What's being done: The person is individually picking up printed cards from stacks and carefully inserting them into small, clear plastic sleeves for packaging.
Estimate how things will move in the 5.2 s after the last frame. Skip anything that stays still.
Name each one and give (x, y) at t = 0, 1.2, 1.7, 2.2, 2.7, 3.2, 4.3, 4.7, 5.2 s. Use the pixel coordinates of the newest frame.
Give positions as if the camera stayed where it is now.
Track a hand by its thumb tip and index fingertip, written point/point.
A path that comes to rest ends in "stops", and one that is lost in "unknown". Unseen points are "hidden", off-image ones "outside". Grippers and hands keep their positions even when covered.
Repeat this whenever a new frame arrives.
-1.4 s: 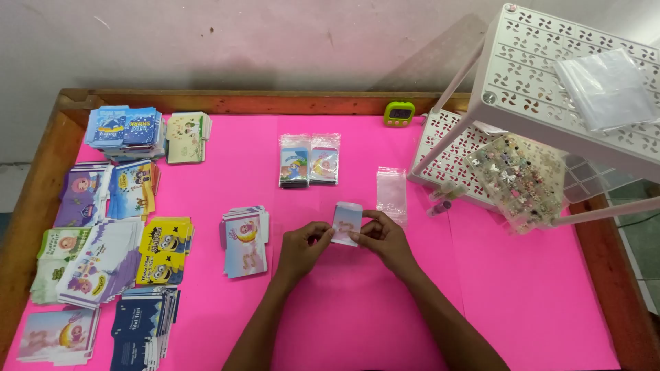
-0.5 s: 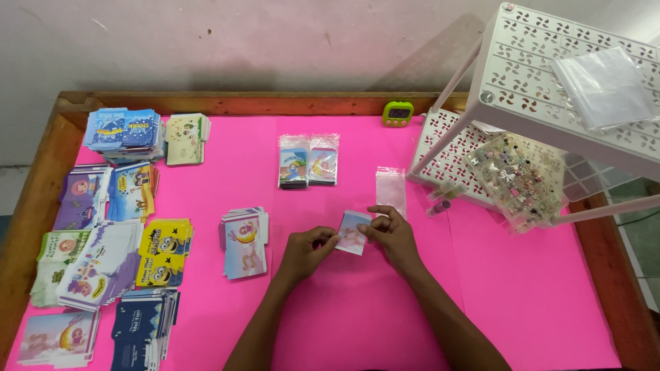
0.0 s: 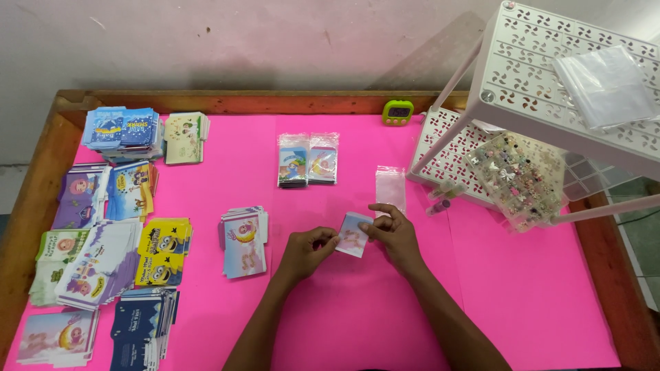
pastel moon-print card: (354, 234) (353, 229) (353, 244) (350, 259) (342, 254) (346, 230) (348, 251) (349, 260) (341, 254)
right hand: (360, 229)/(369, 209) (365, 219)/(358, 224) (358, 228)/(351, 233) (348, 241)/(344, 243) (353, 244)/(352, 249) (358, 227)/(347, 237) (347, 236)/(344, 238) (349, 240)/(347, 249) (352, 245)/(353, 252)

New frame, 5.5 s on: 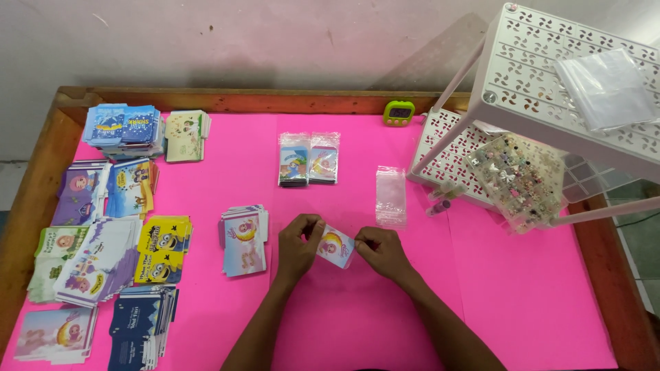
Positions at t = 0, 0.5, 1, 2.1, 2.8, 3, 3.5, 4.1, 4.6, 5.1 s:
pastel moon-print card: (335, 246) (344, 242) (346, 248) (346, 239) (342, 234) (342, 234) (336, 251) (337, 250) (327, 239) (340, 228)
left hand: (322, 222)/(324, 226) (336, 225)/(333, 226) (336, 229)/(334, 228) (342, 226)/(339, 229) (336, 222)/(333, 225) (335, 222)/(333, 225) (338, 231)/(338, 230) (334, 224)/(336, 225) (321, 217)/(321, 218) (330, 221)/(327, 215)
right hand: (355, 242)/(357, 248) (350, 232)/(349, 231) (356, 231)/(355, 231) (346, 232)/(348, 227) (348, 236)/(352, 231) (348, 236)/(351, 231) (342, 248)/(340, 242) (351, 244)/(351, 251) (356, 233)/(353, 237) (354, 231)/(357, 234)

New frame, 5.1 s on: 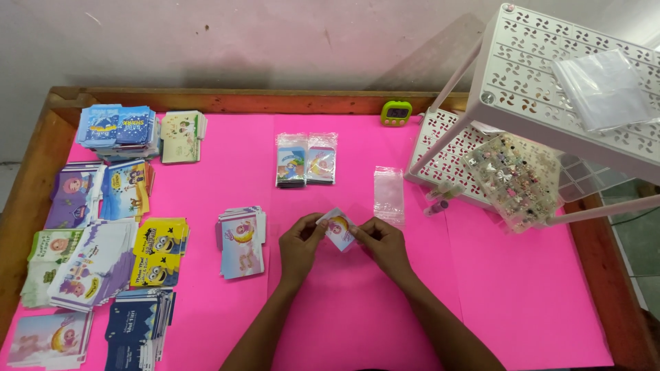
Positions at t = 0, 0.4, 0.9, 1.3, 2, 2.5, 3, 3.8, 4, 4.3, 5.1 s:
pastel moon-print card: (338, 229) (339, 227) (335, 225) (341, 234) (347, 244) (341, 243) (345, 239) (343, 241) (332, 229) (332, 227) (341, 223)
small clear plastic sleeve: (388, 194) (388, 194) (388, 194) (389, 199) (351, 226) (300, 217) (303, 215) (317, 216) (316, 217) (326, 220) (342, 223)
left hand: (328, 222)/(325, 216) (326, 220)/(321, 217) (319, 221)/(316, 218) (332, 231)/(324, 222) (339, 231)/(338, 220) (308, 216)/(304, 203) (312, 219)/(316, 210) (332, 231)/(333, 217) (318, 221)/(320, 208) (332, 228)/(331, 225) (328, 223)/(323, 216)
right hand: (352, 231)/(356, 235) (353, 227)/(360, 240) (359, 225)/(359, 234) (382, 211)/(390, 204) (359, 227)/(357, 224) (337, 250)/(344, 226) (351, 232)/(353, 225) (349, 236)/(350, 228) (346, 239)/(346, 229) (350, 238)/(347, 230) (354, 234)/(355, 229)

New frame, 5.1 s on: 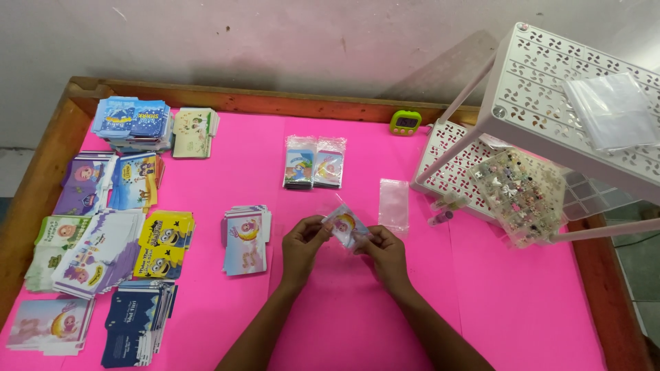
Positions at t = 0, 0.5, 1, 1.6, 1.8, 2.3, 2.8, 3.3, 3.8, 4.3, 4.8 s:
pastel moon-print card: (345, 227) (346, 222) (347, 224) (339, 237) (339, 225) (346, 219) (340, 177) (327, 169) stops
small clear plastic sleeve: (346, 227) (350, 225) (351, 227) (343, 238) (341, 223) (347, 215) (341, 171) (327, 164) stops
left hand: (333, 225)/(328, 218) (339, 228)/(335, 224) (342, 234)/(338, 228) (330, 230)/(330, 223) (324, 228)/(323, 222) (335, 230)/(334, 228) (319, 225)/(323, 218) (332, 233)/(338, 230) (270, 227)/(245, 218) (257, 230)/(258, 236) (272, 226)/(260, 235)
right hand: (357, 239)/(359, 233) (359, 239)/(361, 235) (356, 241)/(362, 233) (358, 242)/(359, 234) (395, 215)/(365, 221) (357, 236)/(356, 234) (348, 196)/(355, 192) (331, 182)/(341, 181) (332, 261)/(334, 255) stops

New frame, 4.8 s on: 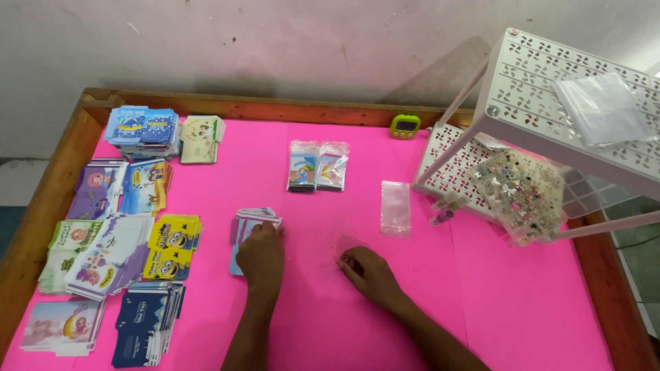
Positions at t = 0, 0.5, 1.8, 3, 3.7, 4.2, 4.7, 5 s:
pastel moon-print card: (251, 245) (340, 270) (330, 240) stops
small purple glue tube: (441, 217) (441, 217) (379, 254) (354, 236) (368, 256) (366, 261) (357, 237) (361, 242)
left hand: (280, 228)/(268, 237) (347, 249)/(343, 243) (334, 251)/(343, 235) (340, 256)/(340, 243) stops
right hand: (342, 265)/(343, 259) (394, 234)/(397, 234) (369, 256)/(374, 245) (345, 235)/(347, 228) (361, 256)/(362, 249) (357, 263)/(359, 257) (348, 239)/(351, 233) (351, 243)/(354, 236)

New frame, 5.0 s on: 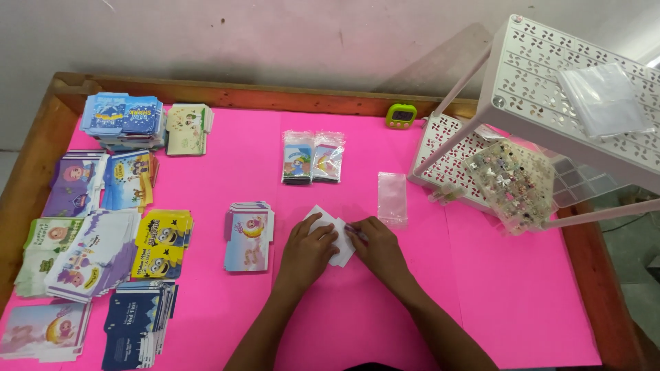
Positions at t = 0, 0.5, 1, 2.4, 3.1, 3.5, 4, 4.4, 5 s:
small purple glue tube: (358, 233) (367, 239) (369, 246) (362, 242) (358, 260) (350, 226) (351, 230) (348, 271) (361, 244)
right hand: (348, 234)/(351, 228) (357, 241)/(361, 233) (360, 249)/(363, 242) (354, 245)/(357, 238) (347, 264)/(350, 256) (341, 228)/(343, 221) (343, 233)/(345, 227) (339, 271)/(342, 267) (351, 249)/(355, 239)

